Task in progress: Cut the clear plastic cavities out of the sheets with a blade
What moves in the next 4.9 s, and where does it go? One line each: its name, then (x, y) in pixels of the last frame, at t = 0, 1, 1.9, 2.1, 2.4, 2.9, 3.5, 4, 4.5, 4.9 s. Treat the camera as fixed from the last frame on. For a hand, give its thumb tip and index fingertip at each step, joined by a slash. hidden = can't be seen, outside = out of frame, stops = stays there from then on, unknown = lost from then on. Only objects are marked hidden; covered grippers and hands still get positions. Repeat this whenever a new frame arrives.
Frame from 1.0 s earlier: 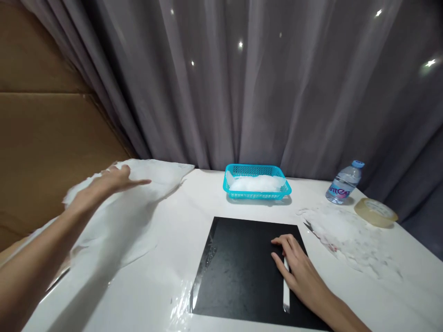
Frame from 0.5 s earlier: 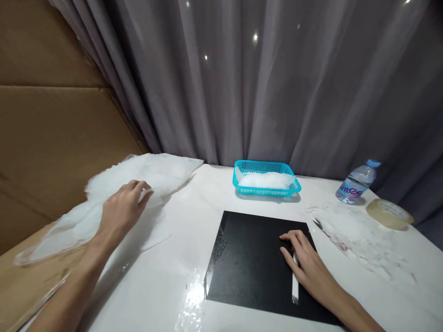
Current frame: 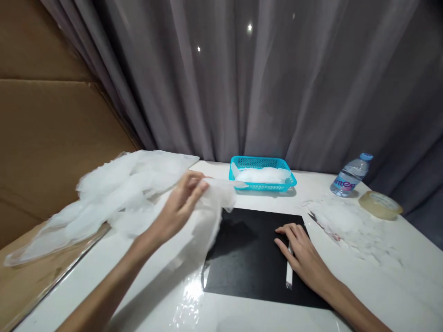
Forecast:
translucent molded plastic sheet: (211, 201) (251, 238) (243, 242) (243, 246) (246, 248) (254, 252) (258, 255) (256, 253) (256, 254) (259, 253)
white craft knife: (289, 262) (289, 262) (289, 262) (289, 262) (289, 262) (289, 262) (293, 251) (309, 249) (312, 240) (302, 241)
clear plastic cavity piece: hidden hidden hidden hidden hidden (252, 212) (261, 216) (270, 223) stops
clear plastic cavity piece: hidden hidden hidden hidden hidden (233, 217) (237, 217) (246, 220) stops
left hand: (205, 185)/(204, 185) (255, 243)/(247, 231) (232, 205)/(236, 208) (224, 197)/(235, 203) (233, 204)/(239, 206) (247, 212)/(242, 209) (274, 257)/(267, 221) (272, 285)/(283, 249) (273, 244)/(271, 225) (275, 248)/(275, 222)
right hand: (279, 239)/(276, 234) (277, 243)/(275, 247) (275, 248)/(271, 229) (276, 252)/(274, 237) (277, 265)/(272, 241) (276, 267)/(279, 267) (290, 241)/(291, 230) (309, 247)/(293, 235) (305, 231)/(285, 233) (282, 241)/(281, 242)

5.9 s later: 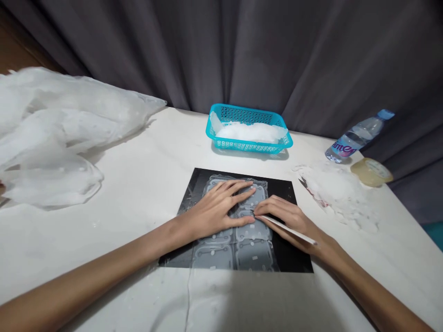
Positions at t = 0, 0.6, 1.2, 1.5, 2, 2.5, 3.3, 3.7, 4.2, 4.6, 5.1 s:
white craft knife: (284, 227) (281, 233) (306, 206) (313, 212) (295, 244) stops
clear plastic cavity piece: (252, 196) (252, 196) (255, 184) (238, 187) (237, 188) (240, 188) (230, 182) (244, 200) (260, 203) stops
left hand: (253, 221)/(259, 190) (254, 221)/(259, 191) (255, 216)/(250, 166) (250, 190)/(250, 191) (251, 190)/(245, 188) (253, 191)/(248, 190) (238, 170)/(233, 173) (253, 192)/(247, 191) (254, 200)/(250, 201) (254, 208)/(253, 201) (252, 207)/(254, 207)
right hand: (263, 220)/(255, 221) (261, 218)/(250, 211) (277, 191)/(268, 185) (278, 198)/(269, 192) (282, 198)/(269, 183) (259, 198)/(252, 193) (269, 196)/(265, 184) (261, 204)/(260, 199) (265, 206)/(264, 198) (265, 206)/(262, 204) (268, 206)/(261, 203)

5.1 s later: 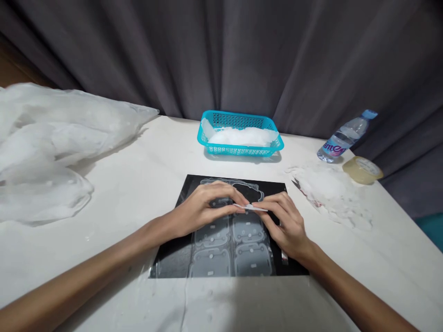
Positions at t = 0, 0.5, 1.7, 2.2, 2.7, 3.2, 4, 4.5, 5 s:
left hand: (244, 211)/(246, 212) (242, 205)/(241, 205) (235, 207)/(244, 208) (244, 214)/(248, 203) (241, 207)/(246, 205) (237, 208)/(244, 207) (240, 214)/(248, 211) (240, 213)/(246, 213) (244, 214)/(247, 212)

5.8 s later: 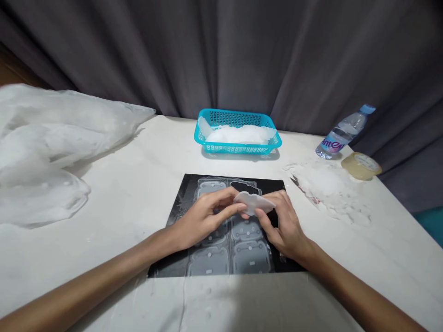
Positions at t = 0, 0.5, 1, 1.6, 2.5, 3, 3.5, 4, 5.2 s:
white craft knife: (281, 250) (281, 250) (281, 250) (281, 250) (276, 205) (236, 226) (226, 220) (221, 224) (228, 227)
clear plastic cavity piece: (254, 203) (250, 201) (244, 192) (215, 128) hidden hidden hidden hidden hidden
left hand: (246, 207)/(246, 214) (248, 208)/(244, 212) (238, 190)/(237, 201) (209, 135)/(211, 123) (214, 226)/(216, 186) (215, 229)/(216, 186) (215, 228)/(222, 191) stops
right hand: (260, 211)/(257, 208) (262, 210)/(265, 214) (271, 201)/(276, 198) (267, 197)/(268, 195) (287, 208)/(277, 195) (222, 212)/(215, 216) (216, 218)/(217, 217) (216, 219)/(213, 221) (222, 222)/(215, 223)

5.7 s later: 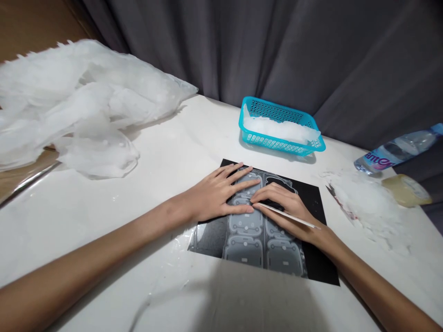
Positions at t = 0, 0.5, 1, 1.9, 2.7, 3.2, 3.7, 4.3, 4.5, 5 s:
translucent molded plastic sheet: (264, 226) (264, 226) (264, 226) (264, 226) (264, 226) (264, 226) (266, 221) (270, 221) stops
white craft knife: (282, 213) (284, 215) (289, 221) (283, 223) (296, 203) (284, 205) (286, 208) stops
clear plastic cavity piece: (247, 186) (247, 186) (247, 186) (247, 186) (248, 185) (248, 182) (256, 181) stops
right hand: (259, 206)/(253, 207) (260, 208)/(255, 208) (264, 209)/(257, 210) (262, 200)/(252, 195) (269, 194)/(263, 188) (280, 191)/(275, 188) (264, 191)/(272, 182) (271, 194)/(275, 177) (273, 192)/(278, 175) (271, 196)/(279, 177)

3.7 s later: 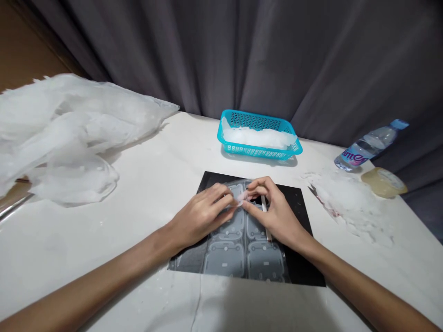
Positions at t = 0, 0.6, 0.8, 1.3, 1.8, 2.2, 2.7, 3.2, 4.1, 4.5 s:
translucent molded plastic sheet: (245, 232) (246, 233) (246, 232) (245, 234) (248, 231) (249, 232) (248, 233) (251, 243) stops
clear plastic cavity piece: (235, 193) (236, 195) (237, 193) (232, 194) (231, 196) (232, 192) (232, 202) (240, 220) (241, 227) (245, 217)
left hand: (234, 206)/(234, 207) (239, 214)/(230, 195) (236, 197)/(222, 182) (247, 208)/(245, 198) (242, 208)/(242, 200) (244, 200)/(241, 196) (246, 207)/(240, 218) (252, 222)/(246, 223) (255, 224)/(245, 229) (246, 199)/(245, 209)
right hand: (244, 202)/(251, 192) (248, 205)/(251, 187) (250, 203)/(254, 185) (249, 207)/(254, 187) (250, 202)/(252, 195) (251, 197)/(249, 205) (256, 193)/(255, 199) (252, 207)/(241, 195) (249, 182)/(248, 185) (249, 211)/(256, 210)

